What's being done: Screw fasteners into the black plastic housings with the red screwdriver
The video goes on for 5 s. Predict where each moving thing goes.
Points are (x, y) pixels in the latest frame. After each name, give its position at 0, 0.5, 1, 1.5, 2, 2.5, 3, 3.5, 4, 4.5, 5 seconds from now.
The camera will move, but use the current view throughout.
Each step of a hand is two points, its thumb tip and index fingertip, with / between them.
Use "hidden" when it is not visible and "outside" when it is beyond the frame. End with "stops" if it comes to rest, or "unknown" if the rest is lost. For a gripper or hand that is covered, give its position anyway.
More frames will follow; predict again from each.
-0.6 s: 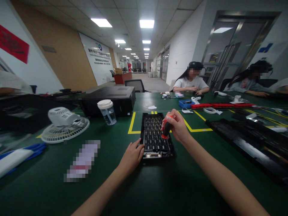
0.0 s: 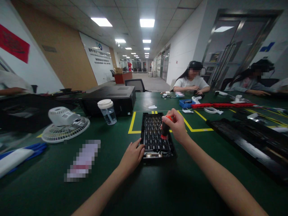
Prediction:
right hand: (163, 118)/(170, 120) (163, 117)/(171, 121) (162, 117)/(170, 123) (159, 118)/(167, 124) (159, 117)/(160, 122) (166, 114)/(165, 122) (167, 115)/(163, 120) (169, 116)/(163, 121) (166, 117)/(161, 121) (168, 117)/(164, 119) (169, 117)/(168, 118)

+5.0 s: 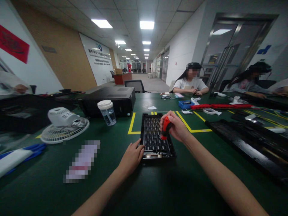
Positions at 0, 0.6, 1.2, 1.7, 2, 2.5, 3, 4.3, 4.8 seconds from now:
right hand: (169, 117)/(167, 119) (167, 117)/(169, 120) (167, 118)/(172, 121) (162, 118)/(169, 122) (160, 117)/(169, 121) (162, 116)/(171, 120) (166, 115)/(174, 121) (164, 116)/(164, 120) (166, 113)/(164, 121)

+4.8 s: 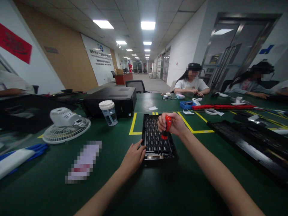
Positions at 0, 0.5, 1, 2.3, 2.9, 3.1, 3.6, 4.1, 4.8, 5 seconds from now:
right hand: (168, 114)/(167, 122) (171, 116)/(168, 124) (171, 117)/(167, 123) (170, 117)/(165, 120) (173, 118)/(170, 120) (173, 118)/(171, 120) (172, 119)/(173, 120) (171, 118)/(174, 120) (167, 119)/(173, 121) (165, 119)/(173, 121)

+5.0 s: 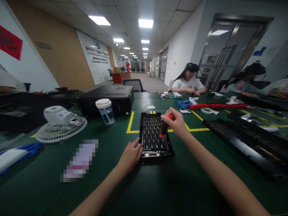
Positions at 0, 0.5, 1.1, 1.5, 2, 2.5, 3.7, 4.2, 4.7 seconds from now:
red and black screwdriver: (164, 128) (163, 129) (161, 128) (163, 127) (164, 127) (161, 128) (160, 128) (163, 126) (169, 123)
left hand: (142, 148)/(143, 146) (142, 148)/(144, 145) (143, 148)/(144, 145) (142, 148)/(144, 145) (142, 148)/(144, 145) (142, 148)/(144, 145) (142, 148)/(144, 145) (143, 148)/(144, 144) (151, 137)/(151, 135)
right hand: (162, 116)/(169, 119) (159, 116)/(168, 120) (157, 118)/(165, 123) (158, 117)/(159, 120) (166, 114)/(162, 118) (161, 116)/(159, 123) (160, 116)/(156, 122) (165, 113)/(160, 119) (172, 110)/(168, 117)

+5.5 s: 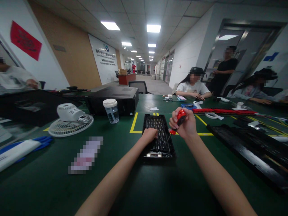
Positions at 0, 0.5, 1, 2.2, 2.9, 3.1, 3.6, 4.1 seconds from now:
red and black screwdriver: (178, 122) (178, 122) (179, 124) (180, 126) (181, 128) (181, 128) (174, 125) (159, 123)
left hand: (157, 137)/(156, 136) (156, 141)/(157, 138) (154, 153)/(154, 148) (153, 154)/(152, 150) (153, 154)/(152, 150) (153, 153)/(153, 149) (140, 142)/(143, 142) (142, 147)/(143, 140)
right hand: (184, 108)/(179, 115) (185, 108)/(180, 115) (191, 108)/(184, 116) (194, 110)/(187, 117) (198, 113)/(189, 123) (199, 112)/(189, 123) (187, 111)/(179, 120) (164, 109)/(158, 116)

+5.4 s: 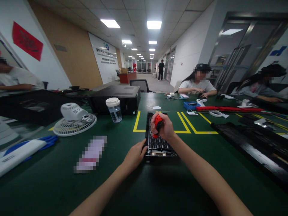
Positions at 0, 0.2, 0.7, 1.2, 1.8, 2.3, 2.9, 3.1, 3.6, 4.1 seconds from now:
right hand: (160, 114)/(155, 121) (159, 115)/(154, 122) (155, 116)/(151, 122) (154, 116)/(151, 122) (152, 117)/(155, 121) (151, 116)/(155, 120) (151, 116)/(155, 120) (152, 114)/(153, 120) (157, 114)/(149, 120) (158, 114)/(152, 122)

